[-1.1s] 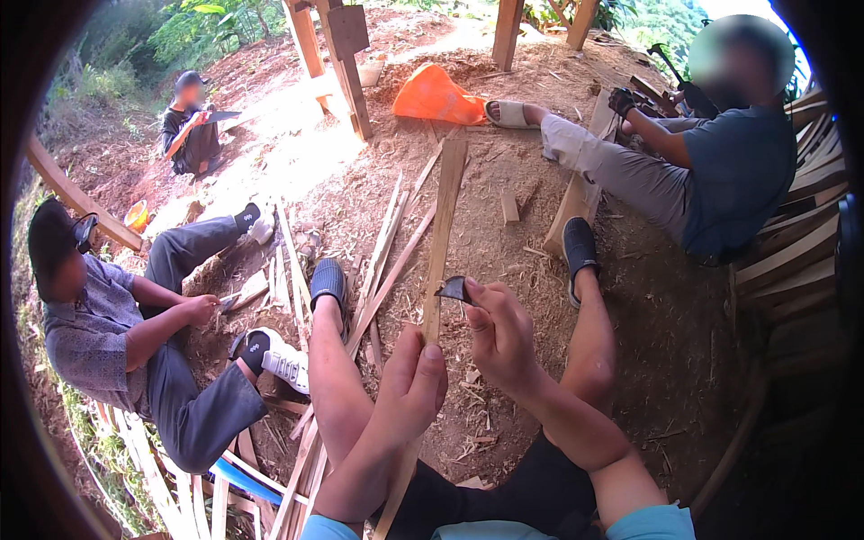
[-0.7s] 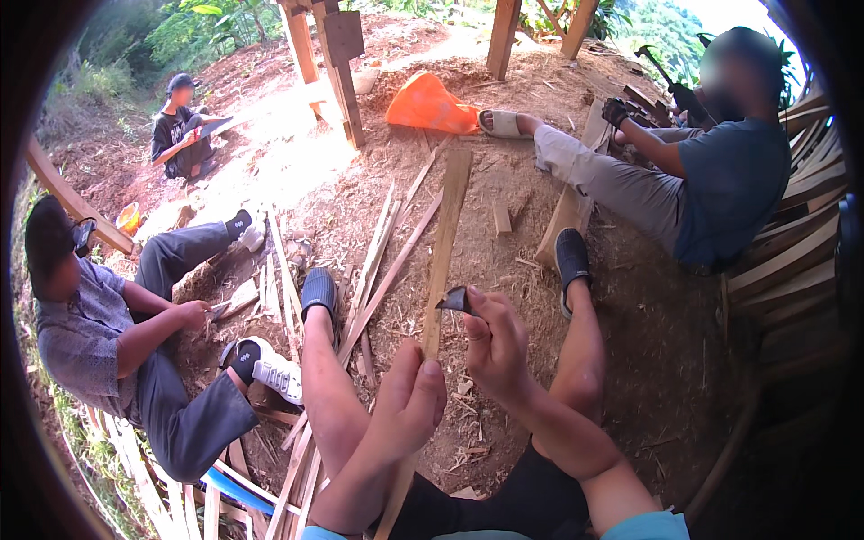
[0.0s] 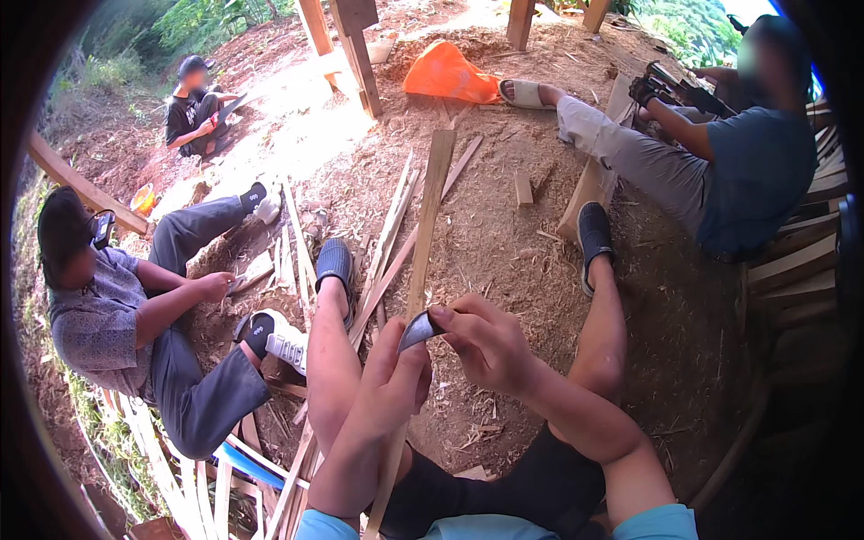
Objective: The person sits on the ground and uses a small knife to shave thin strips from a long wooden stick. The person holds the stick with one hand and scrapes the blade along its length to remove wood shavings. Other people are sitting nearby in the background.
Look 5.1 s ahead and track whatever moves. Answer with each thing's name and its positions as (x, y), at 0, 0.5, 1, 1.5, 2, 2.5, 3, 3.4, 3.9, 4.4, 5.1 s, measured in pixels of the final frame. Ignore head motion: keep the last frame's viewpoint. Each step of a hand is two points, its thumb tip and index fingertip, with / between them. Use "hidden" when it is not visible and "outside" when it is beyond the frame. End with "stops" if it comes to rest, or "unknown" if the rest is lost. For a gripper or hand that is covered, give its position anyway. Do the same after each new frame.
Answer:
long flat wooden stick: (414, 308) (426, 335) (405, 311) (443, 330) (423, 322) (462, 337) (462, 337) (466, 339) (467, 345) stops
small curved knife: (432, 323) (441, 314) (429, 320) (474, 274) (448, 300) (503, 259) (513, 262) (493, 296) (515, 265) (523, 258) (530, 256)
left hand: (418, 340)/(425, 344) (428, 345)/(436, 329) (406, 329)/(418, 338) (438, 339)/(441, 352) (432, 333)/(444, 338) (459, 349)/(460, 367) (460, 352)/(464, 367) (470, 351)/(468, 370) (464, 354)/(465, 374) (463, 352)/(466, 373) (464, 359)/(469, 379)
right hand: (448, 333)/(432, 309) (456, 321)/(441, 301) (440, 330)/(431, 304) (474, 289)/(470, 261) (467, 297)/(461, 274) (494, 288)/(493, 266) (505, 292)/(509, 270) (504, 294)/(509, 272) (509, 286)/(520, 266) (518, 278)/(533, 263) (519, 279)/(537, 264)

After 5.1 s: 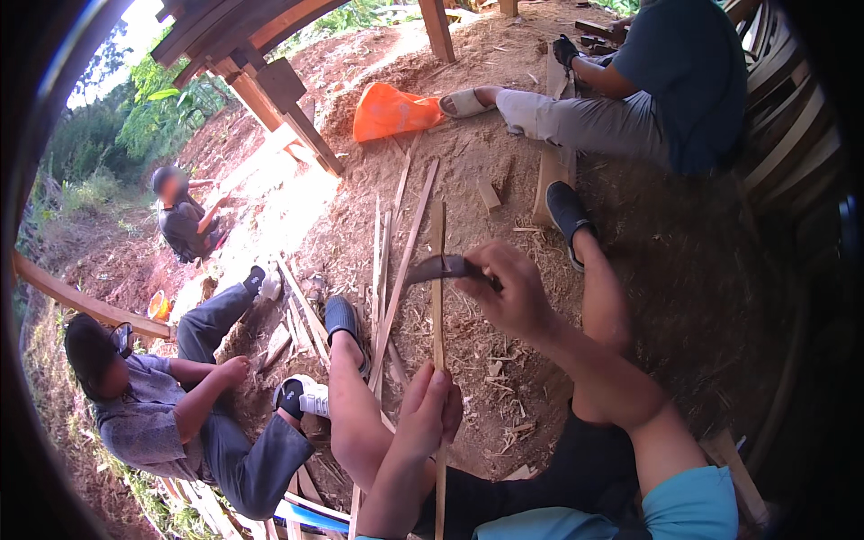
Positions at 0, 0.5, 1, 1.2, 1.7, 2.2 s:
small curved knife: (462, 266) (463, 255) (520, 240) (512, 242) (516, 241) (500, 255)
left hand: (436, 371)/(446, 387) (439, 370)/(449, 387) (439, 373)/(446, 389) (455, 372)/(457, 387) (465, 371)/(458, 376) (449, 351)/(446, 358)
right hand: (456, 289)/(472, 270) (460, 270)/(477, 251) (488, 239)/(490, 235) (471, 248)/(471, 244) (482, 241)/(481, 244) (482, 252)/(480, 239)

